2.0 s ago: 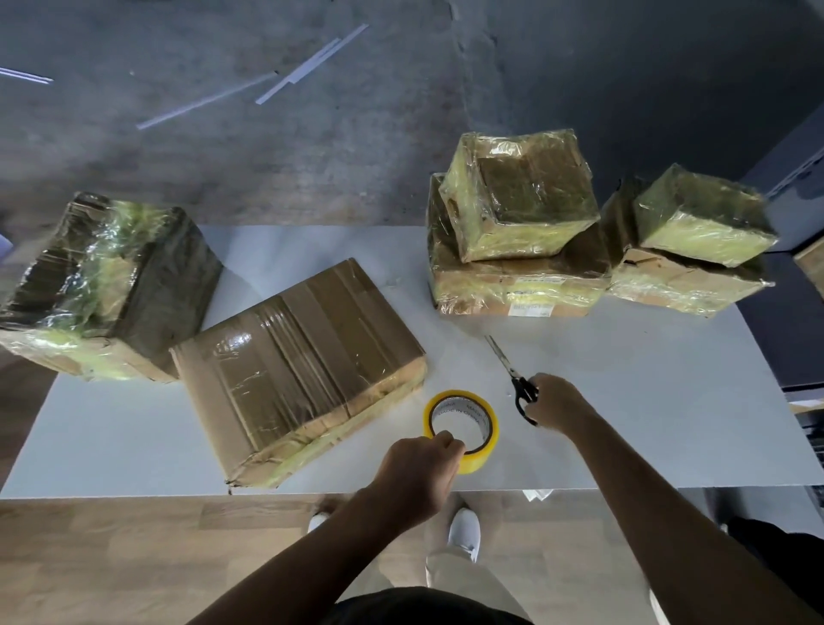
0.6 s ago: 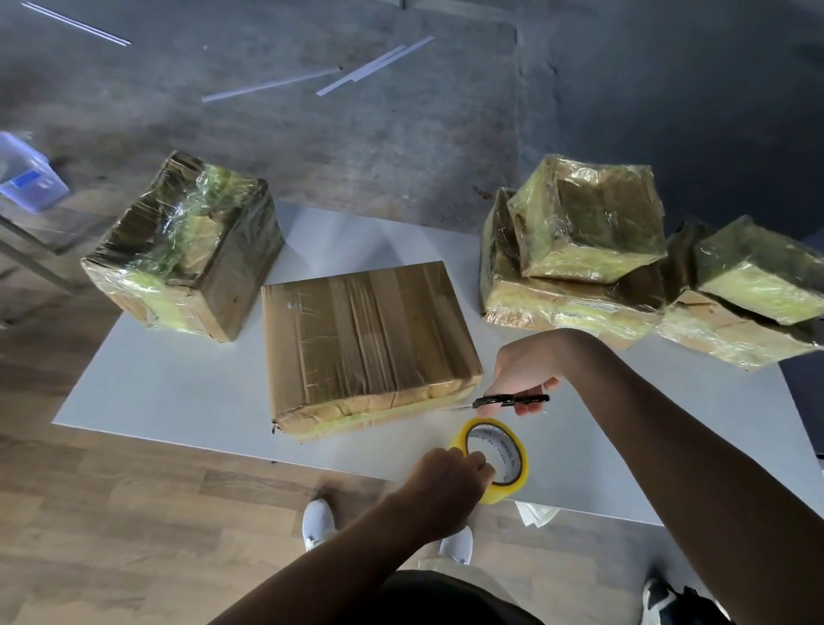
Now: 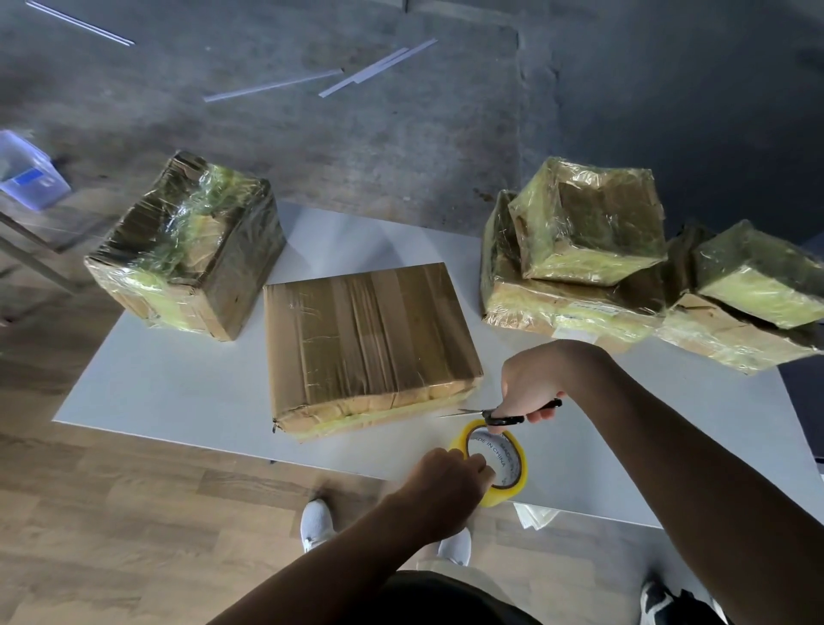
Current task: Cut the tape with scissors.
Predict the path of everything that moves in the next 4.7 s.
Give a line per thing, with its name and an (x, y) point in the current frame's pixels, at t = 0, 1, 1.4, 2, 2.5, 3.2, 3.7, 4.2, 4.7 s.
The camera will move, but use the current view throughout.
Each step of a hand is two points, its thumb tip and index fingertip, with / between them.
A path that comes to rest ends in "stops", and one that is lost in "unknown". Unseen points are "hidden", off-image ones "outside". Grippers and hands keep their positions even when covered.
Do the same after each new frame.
black-handled scissors: (496, 414) (488, 413) (497, 422) (487, 423) (493, 416) (498, 414) (506, 409) (504, 398) (511, 394)
yellow tape roll: (489, 460) (490, 461) (487, 463) (492, 466) (493, 464) (495, 469) (506, 486) (525, 433) (529, 425)
brown cardboard box with tape stripes: (371, 347) (371, 347) (371, 347) (371, 347) (371, 347) (371, 347) (372, 358) stops
left hand: (450, 499)/(468, 489) (457, 488)/(475, 473) (461, 483)/(473, 470) (443, 529)/(461, 510) (448, 526)/(464, 508) (459, 520)/(470, 506) (454, 529)/(473, 515) (484, 482)/(494, 467) (440, 408)/(463, 358)
right hand: (488, 425)/(526, 420) (478, 421)/(511, 415) (489, 436)/(522, 428) (479, 436)/(511, 429) (501, 426)/(521, 428) (506, 425)/(528, 421) (512, 422)/(533, 418) (531, 406)/(532, 399) (529, 403)/(536, 396)

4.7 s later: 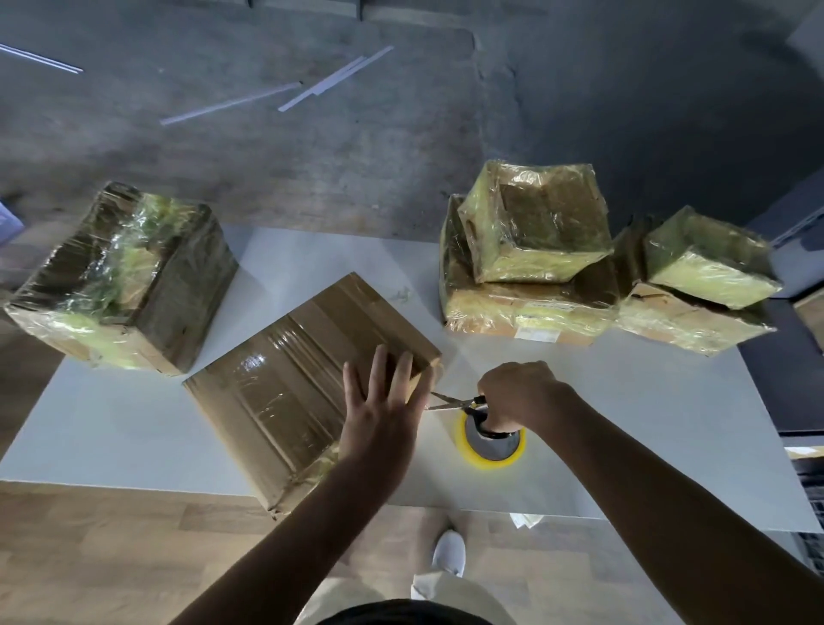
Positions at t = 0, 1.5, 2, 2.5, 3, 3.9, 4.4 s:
black-handled scissors: (467, 405) (519, 388) (521, 395) stops
left hand: (395, 427)/(415, 373) (422, 390)/(424, 348) (438, 341)/(420, 309) (429, 340)/(421, 312) (426, 337)/(417, 308) (412, 331)/(414, 311) (323, 306)/(313, 280)
right hand: (486, 412)/(494, 403) (536, 401)/(535, 390) (448, 368)/(438, 334) (440, 360)/(439, 327) (430, 406)/(407, 380) (429, 356)/(422, 316) (422, 332)/(429, 333)

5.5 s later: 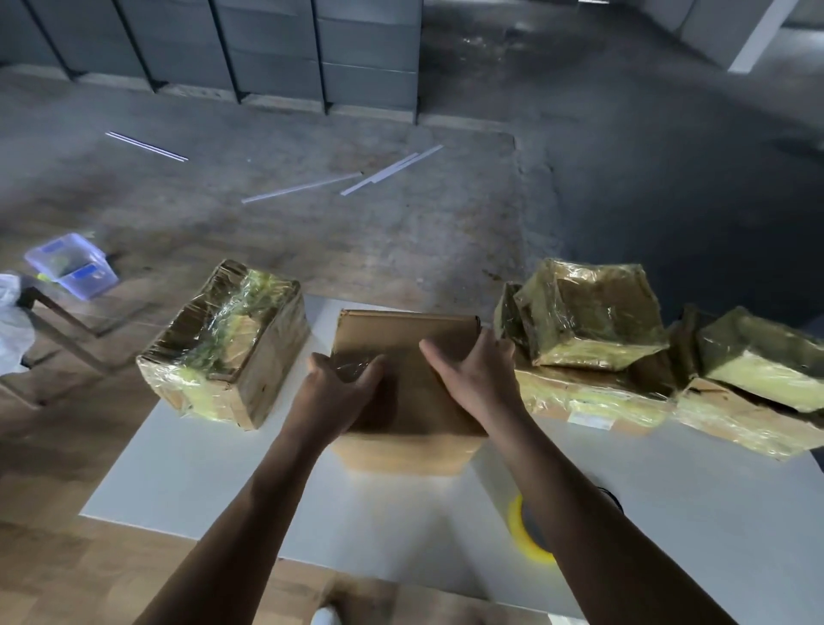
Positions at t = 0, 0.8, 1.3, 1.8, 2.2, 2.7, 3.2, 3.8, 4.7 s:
brown cardboard box with tape stripes: (407, 389) (397, 390) (357, 405) (371, 396) (389, 406) (406, 351) (415, 330) stops
worn box wrapped in crinkled yellowish tape: (227, 343) (227, 343) (227, 343) (227, 343) (227, 343) (227, 343) (227, 343) (231, 341) (295, 394)
left hand: (380, 356)/(335, 361) (299, 383)/(307, 393) (297, 387)/(307, 391) (320, 398)/(288, 390) (322, 377)/(308, 386) (342, 358)/(343, 347) (357, 320)/(355, 328) (243, 310)/(239, 282) (255, 394)/(257, 400)
right hand: (424, 340)/(475, 330) (401, 350)/(405, 333) (393, 379)/(413, 377) (438, 372)/(450, 361) (469, 386)/(477, 400) (464, 363)/(471, 355) (462, 340)/(494, 327) (297, 332)/(319, 314) (317, 383)/(334, 356)

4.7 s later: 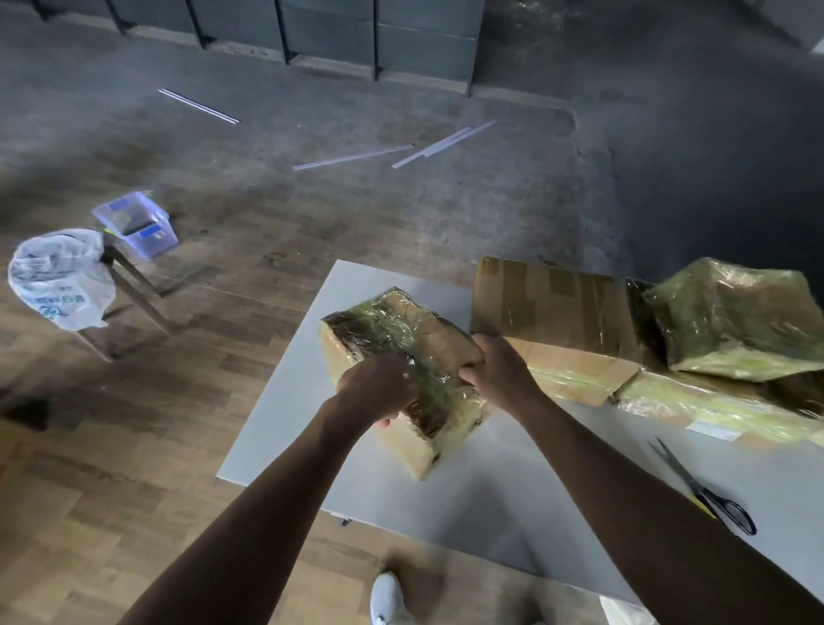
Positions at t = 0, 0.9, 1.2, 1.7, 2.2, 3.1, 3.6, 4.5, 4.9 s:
worn box wrapped in crinkled yellowish tape: (406, 376) (528, 433) (528, 435) (543, 442) (543, 443) (544, 451) (554, 453) stops
left hand: (406, 379)/(403, 384) (557, 455)/(563, 421) (564, 453)/(563, 434) (568, 457)/(566, 435) (574, 453)/(557, 446) (576, 468)/(562, 452) (584, 467)/(578, 445) (559, 445)/(560, 442) (566, 429)/(568, 408)
right hand: (459, 372)/(469, 345) (589, 423)/(587, 380) (589, 434)/(586, 405) (609, 451)/(602, 437) (613, 439)/(605, 417) (589, 430)/(599, 380) (588, 434)/(565, 374) (584, 431)/(562, 386) (594, 421)/(565, 392)

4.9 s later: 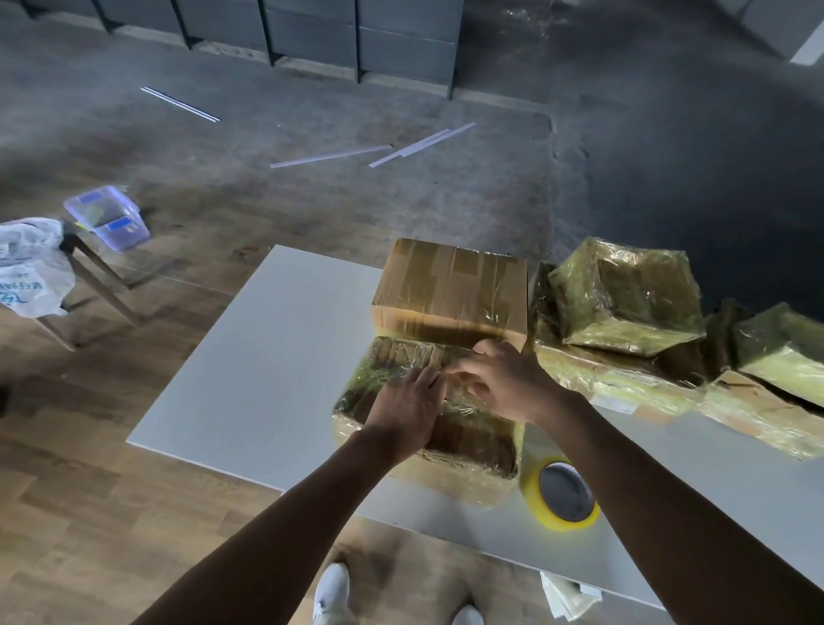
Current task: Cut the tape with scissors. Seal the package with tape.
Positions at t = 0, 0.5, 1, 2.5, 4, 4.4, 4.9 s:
yellow tape roll: (561, 494) (561, 494) (592, 505) (548, 362) (466, 378) (463, 380) (444, 380)
left hand: (435, 388)/(444, 371) (452, 431)/(438, 421) (594, 473)/(590, 457) (516, 366)/(517, 371) (401, 356)/(403, 360) (417, 350)/(406, 365) (355, 322)/(350, 339)
right hand: (467, 383)/(445, 357) (468, 387)/(471, 340) (581, 429)/(579, 403) (567, 368)/(587, 361) (468, 385)/(455, 350) (462, 402)/(462, 350) (445, 380)/(420, 351)

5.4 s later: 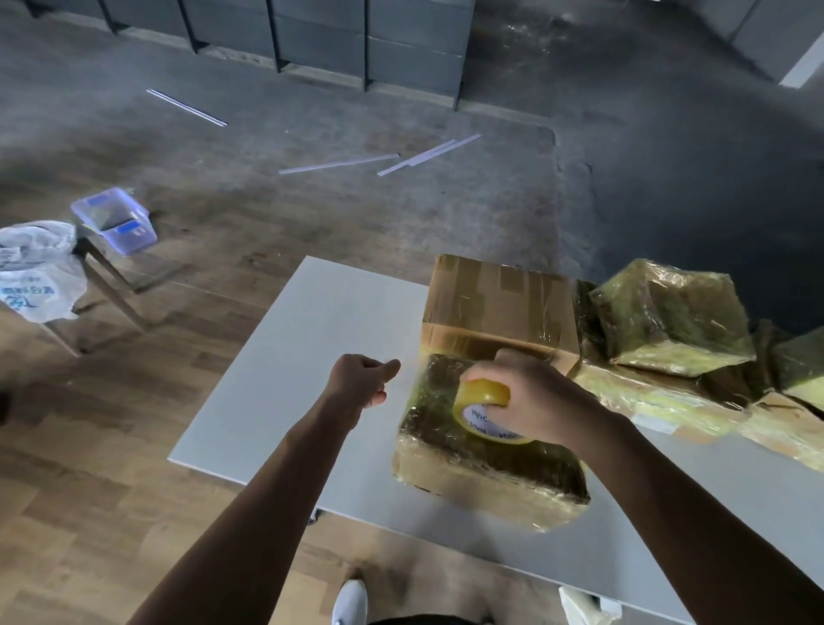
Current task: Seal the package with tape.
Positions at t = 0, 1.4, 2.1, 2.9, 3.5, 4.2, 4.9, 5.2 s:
yellow tape roll: (493, 410) (489, 416) (487, 418) (494, 413) (532, 420) (555, 429) (593, 431) (586, 426)
left hand: (394, 363)/(387, 379) (395, 393)/(387, 410) (398, 385)/(398, 398) (441, 386)/(414, 401) (458, 398)/(410, 402) (453, 394)/(420, 364) (497, 414)/(476, 404) (519, 426)/(509, 408)
right hand: (480, 403)/(459, 372) (463, 401)/(442, 383) (464, 401)/(446, 383) (505, 412)/(474, 366) (530, 422)/(505, 379) (555, 398)/(509, 376) (592, 418)/(552, 382) (583, 419)/(562, 377)

